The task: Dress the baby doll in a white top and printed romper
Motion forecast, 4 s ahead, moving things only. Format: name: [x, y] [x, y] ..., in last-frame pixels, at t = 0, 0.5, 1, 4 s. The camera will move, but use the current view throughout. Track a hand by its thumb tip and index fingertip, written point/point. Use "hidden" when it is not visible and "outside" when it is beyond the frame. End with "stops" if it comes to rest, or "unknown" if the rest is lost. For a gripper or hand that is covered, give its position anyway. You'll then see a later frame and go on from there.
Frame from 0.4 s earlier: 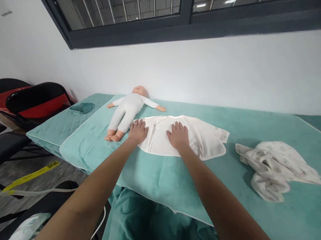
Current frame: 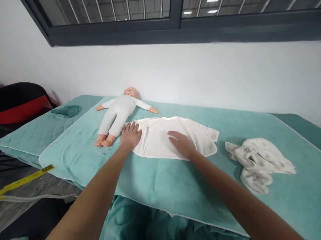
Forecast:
white baby top: [172, 137] [172, 138] [171, 138] [158, 138]
right hand: [171, 136]/[168, 133] [211, 134]/[218, 133] [221, 125]/[220, 124] unknown

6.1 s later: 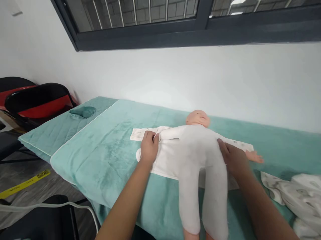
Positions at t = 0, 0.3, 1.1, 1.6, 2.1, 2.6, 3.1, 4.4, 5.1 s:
baby doll: [201, 152] [196, 150] [180, 151] [180, 151] [178, 151] [180, 152] [182, 154] [178, 154] [170, 146]
white baby top: [170, 157] [167, 156] [165, 138] [161, 145] [176, 155] [179, 152] [191, 148] [215, 171] [216, 168]
left hand: [157, 136]/[157, 139] [158, 138]/[160, 141] [164, 138]/[164, 139] [154, 147]/[152, 154] [176, 147]/[179, 145] [184, 125]/[187, 129] [195, 146]/[194, 140] [214, 151]/[218, 147] [201, 136]/[207, 135]

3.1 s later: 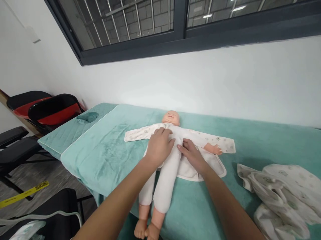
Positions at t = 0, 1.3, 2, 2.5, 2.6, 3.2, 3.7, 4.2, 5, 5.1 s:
baby doll: [168, 149] [164, 149] [158, 143] [156, 140] [157, 141] [162, 152] stops
white baby top: [166, 141] [188, 161] [191, 159] [210, 159] [213, 158] [174, 144] [155, 148] [121, 158] stops
printed romper pants: [283, 195] [283, 195] [283, 195] [283, 195] [283, 195] [283, 195] [283, 195] [283, 195] [208, 157] [176, 150]
left hand: [172, 140]/[173, 136] [190, 144]/[194, 141] [182, 132]/[188, 131] [184, 133]/[186, 131] [188, 135]/[189, 129] [167, 125]/[172, 126] [170, 143]/[164, 145] [154, 139]/[154, 134] [157, 171]/[159, 147] [152, 175]/[156, 145]
right hand: [178, 145]/[179, 141] [212, 136]/[209, 138] [204, 145]/[208, 149] [223, 133]/[222, 141] [220, 134]/[219, 140] [181, 173]/[169, 153] [181, 159]/[176, 159] [206, 180]/[205, 176] [197, 152]/[192, 148] [169, 146]/[164, 141]

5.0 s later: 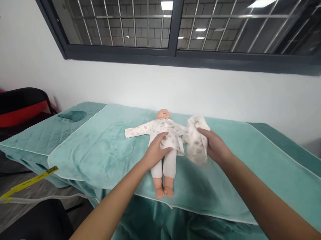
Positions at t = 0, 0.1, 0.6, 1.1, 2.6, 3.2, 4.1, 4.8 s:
printed romper pants: [197, 139] [177, 136] [160, 137] [171, 127] [157, 151] [162, 150] [165, 199] [164, 164]
left hand: [170, 148]/[168, 133] [174, 145]/[169, 129] [143, 126]/[142, 129] [152, 122]/[145, 114] [171, 136]/[173, 133] [164, 144]/[166, 139] [171, 186]/[172, 183] [172, 149]/[170, 149]
right hand: [197, 130]/[192, 130] [185, 125]/[178, 124] [162, 135]/[160, 133] [171, 104]/[172, 110] [167, 114]/[162, 122] [168, 132]/[161, 133] [172, 190]/[168, 184] [181, 156]/[180, 155]

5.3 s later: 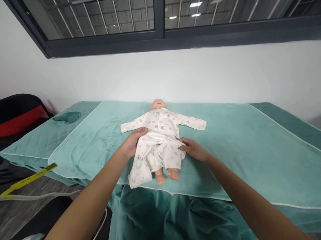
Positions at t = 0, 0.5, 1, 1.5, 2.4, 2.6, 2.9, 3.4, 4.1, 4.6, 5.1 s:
printed romper pants: [156, 153] [159, 152] [157, 153] [155, 158] [160, 157] [160, 159] [159, 176] [160, 182] [161, 185] [158, 175] [156, 164]
left hand: [152, 134]/[148, 137] [162, 131]/[160, 134] [157, 134]/[159, 133] [155, 137]/[158, 141] [153, 140]/[156, 138] [151, 147]/[152, 144] [149, 174]/[147, 168] [155, 181]/[152, 174] [150, 179]/[150, 173] [145, 171]/[146, 165] [147, 147]/[147, 147]
right hand: [178, 148]/[179, 148] [160, 133]/[163, 134] [158, 134]/[159, 134] [154, 147]/[153, 145] [153, 152]/[150, 150] [152, 155]/[154, 154] [154, 168]/[157, 162] [154, 173]/[158, 165] [156, 179]/[159, 171] [155, 168]/[157, 164] [157, 162]/[155, 159]

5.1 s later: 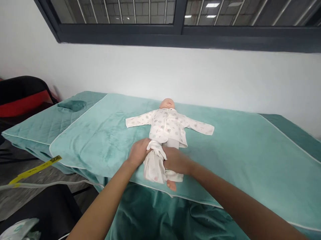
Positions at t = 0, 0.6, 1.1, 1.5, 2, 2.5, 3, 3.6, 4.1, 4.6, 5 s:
baby doll: [167, 130] [167, 130] [167, 130] [167, 130] [167, 130] [166, 131] [173, 113] [174, 109] stops
white baby top: [168, 126] [168, 126] [168, 126] [168, 126] [168, 126] [166, 123] [174, 106] [176, 103] [174, 104] stops
printed romper pants: [159, 163] [156, 166] [156, 166] [156, 164] [159, 161] [173, 136] stops
left hand: [152, 145]/[151, 145] [143, 162]/[140, 163] [146, 167]/[146, 172] [145, 154]/[145, 155] [141, 141]/[141, 139] [162, 130]/[160, 126] [171, 112]/[169, 108] [175, 115]/[175, 114] [172, 117]/[173, 115] [145, 110]/[140, 107] [165, 117]/[167, 118]
right hand: [161, 162]/[160, 158] [157, 159]/[159, 158] [157, 162]/[159, 160] [161, 161]/[160, 158] [167, 151]/[167, 148] [179, 130]/[179, 127] [183, 109]/[185, 107] [183, 111]/[183, 112] [177, 116]/[178, 112] [212, 113]/[214, 114] [181, 120]/[184, 123]

